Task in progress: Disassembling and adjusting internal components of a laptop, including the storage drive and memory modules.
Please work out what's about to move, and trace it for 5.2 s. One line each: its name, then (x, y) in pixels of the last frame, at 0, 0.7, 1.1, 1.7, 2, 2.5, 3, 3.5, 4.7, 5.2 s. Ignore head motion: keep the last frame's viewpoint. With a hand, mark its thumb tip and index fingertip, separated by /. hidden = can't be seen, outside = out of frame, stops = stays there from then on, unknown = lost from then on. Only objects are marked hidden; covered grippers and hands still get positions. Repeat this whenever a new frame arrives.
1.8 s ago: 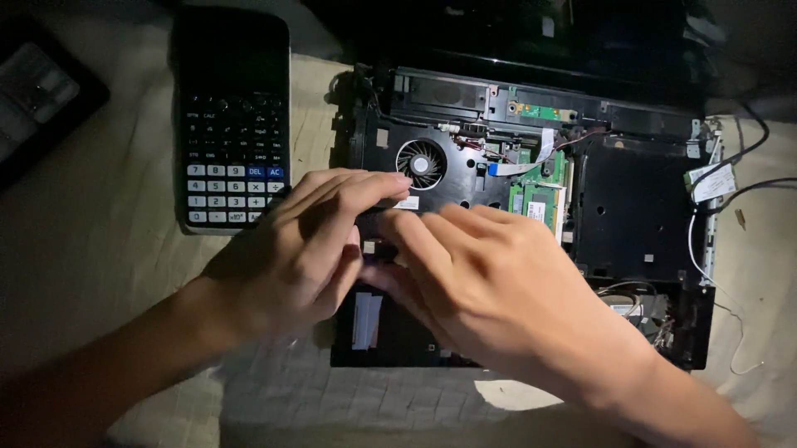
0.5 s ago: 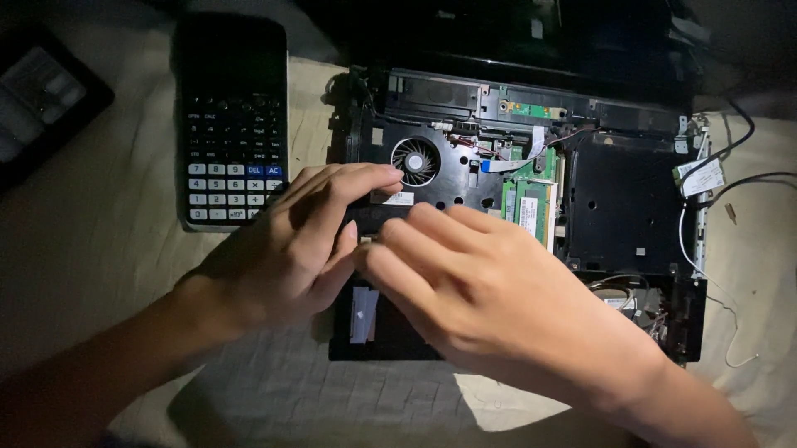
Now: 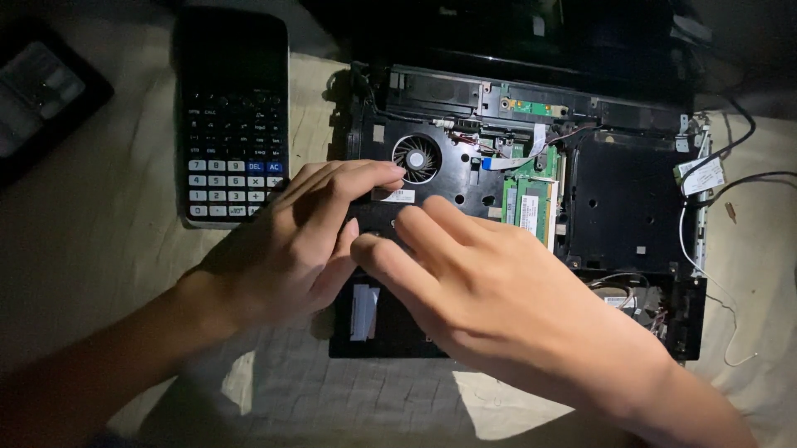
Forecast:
right hand: (398, 279)/(385, 247) (394, 287)/(383, 256) (410, 265)/(387, 238) (395, 274)/(390, 224) (400, 278)/(378, 244) (399, 273)/(382, 238) (396, 266)/(396, 244) (371, 276)/(385, 236) (427, 265)/(421, 240) (421, 222)/(424, 198)

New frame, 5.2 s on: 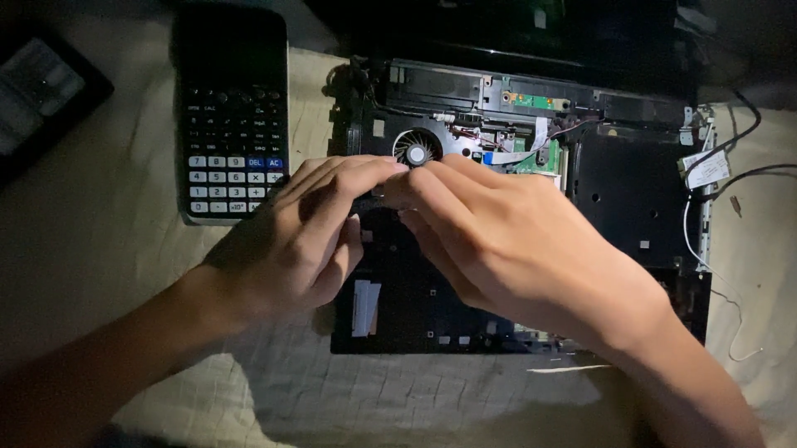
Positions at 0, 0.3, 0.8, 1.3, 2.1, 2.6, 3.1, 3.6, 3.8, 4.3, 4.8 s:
left hand: (342, 219)/(393, 167) (343, 219)/(394, 167) (355, 217)/(390, 166) (349, 223)/(391, 165) (348, 221)/(387, 159) (357, 210)/(375, 145) (353, 213)/(374, 143) (353, 212)/(378, 146) (353, 214)/(380, 146) (347, 218)/(380, 146) (356, 221)/(378, 146)
right hand: (419, 220)/(421, 196) (421, 221)/(416, 198) (402, 213)/(391, 178) (391, 220)/(397, 191) (403, 236)/(368, 192) (404, 246)/(379, 206) (386, 226)/(389, 188) (399, 231)/(393, 201) (391, 224)/(391, 193) (397, 226)/(403, 199) (389, 257)/(363, 231)

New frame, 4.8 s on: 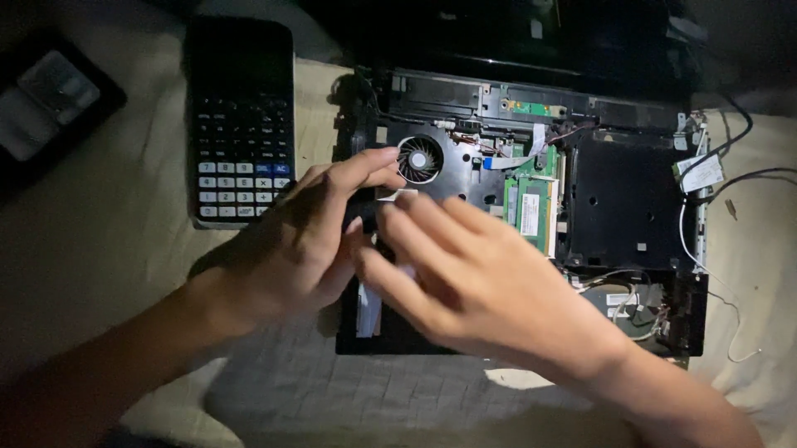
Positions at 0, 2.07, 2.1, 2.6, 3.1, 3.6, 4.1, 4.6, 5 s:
small white and silver screwdriver: hidden hidden hidden (548, 280) (514, 288) (503, 277) (499, 281) (496, 280) (480, 274)
left hand: (364, 225)/(387, 152) (403, 269)/(396, 224) (403, 269)/(395, 223) (394, 271)/(399, 233) (397, 289)/(397, 251) (401, 299)/(397, 254) (404, 297)/(395, 250) (395, 287)/(384, 261) (387, 287)/(394, 250)

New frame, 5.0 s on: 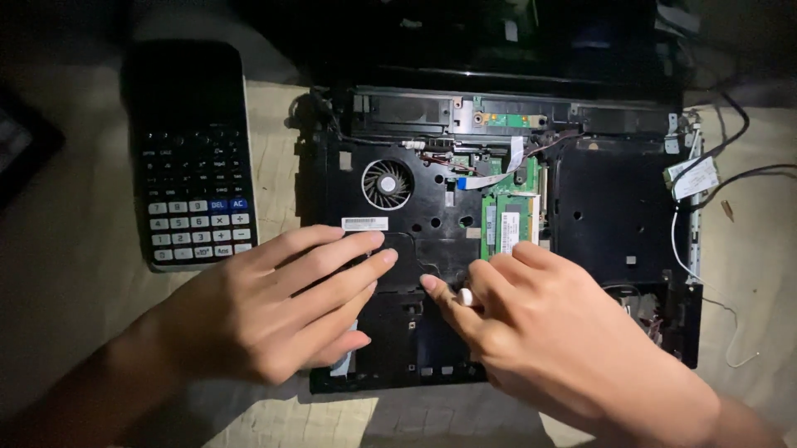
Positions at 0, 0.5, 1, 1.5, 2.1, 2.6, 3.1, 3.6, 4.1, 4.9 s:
small white and silver screwdriver: (466, 297) (510, 300) (569, 304) (514, 296) (448, 287) (426, 299) (431, 294) hidden hidden hidden
left hand: (361, 323)/(366, 283) (383, 343)/(371, 282) (375, 334)/(372, 280) (372, 333)/(371, 280) (375, 338)/(371, 282) (408, 326)/(410, 288) (448, 324)/(432, 281) (434, 308)/(460, 303) (421, 309)/(443, 318) (420, 303)/(449, 314)
right hand: (485, 331)/(437, 279) (552, 274)/(490, 200) (568, 309)/(613, 311) (482, 324)/(493, 306) (462, 310)/(476, 291) (423, 298)/(458, 305) (398, 298)/(439, 272) (506, 382)/(463, 321) (486, 354)/(462, 326) (478, 351)/(454, 296)

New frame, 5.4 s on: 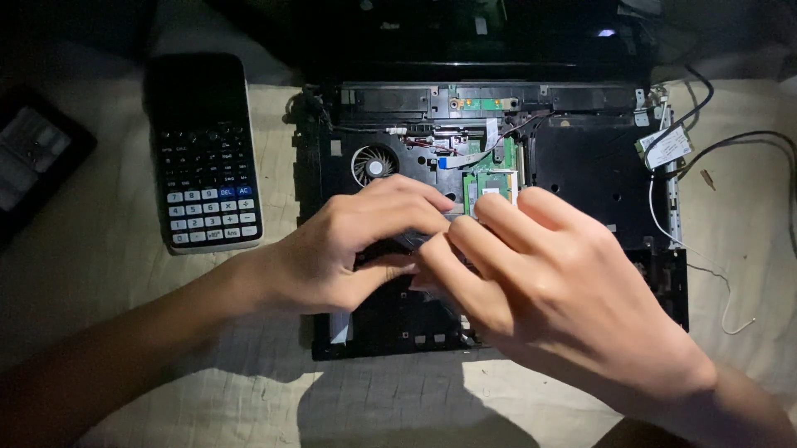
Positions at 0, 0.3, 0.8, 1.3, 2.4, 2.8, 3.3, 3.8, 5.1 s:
small white and silver screwdriver: (421, 261) (425, 267) hidden hidden hidden (419, 258) (436, 244) (424, 253) (425, 256)
left hand: (405, 268)/(442, 243) (415, 281)/(419, 255) (409, 269)/(431, 263) (406, 287)/(432, 261) (399, 271)/(429, 271) (412, 269)/(420, 250) (407, 274)/(427, 269) (405, 262)/(420, 254) (389, 263)/(402, 272)
right hand: (430, 261)/(446, 239) (403, 278)/(444, 246) (459, 288)/(430, 255) (416, 276)/(446, 256) (458, 284)/(434, 250) (409, 256)/(452, 272) (446, 273)/(425, 244) (415, 243)/(458, 270) (437, 285)/(442, 275)

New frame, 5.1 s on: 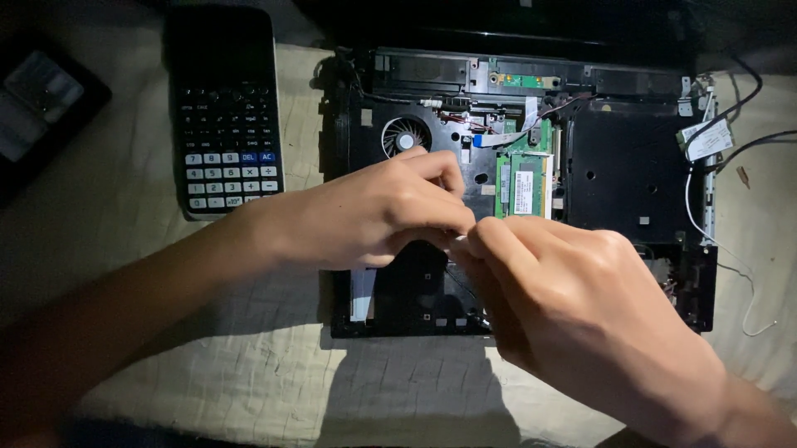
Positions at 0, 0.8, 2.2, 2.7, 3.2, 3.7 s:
small white and silver screwdriver: (462, 238) (414, 225) (400, 221) (407, 228) (397, 232) (387, 235)
left hand: (420, 243)/(435, 253) (393, 239)/(407, 226) (381, 239)/(396, 220) (393, 248)/(396, 221) (377, 238)/(394, 232) (386, 255)/(389, 226)
right hand: (474, 268)/(481, 258) (439, 241)/(452, 239) (397, 226)/(423, 230) (390, 237)/(414, 214) (419, 251)/(398, 217) (375, 228)/(419, 225)

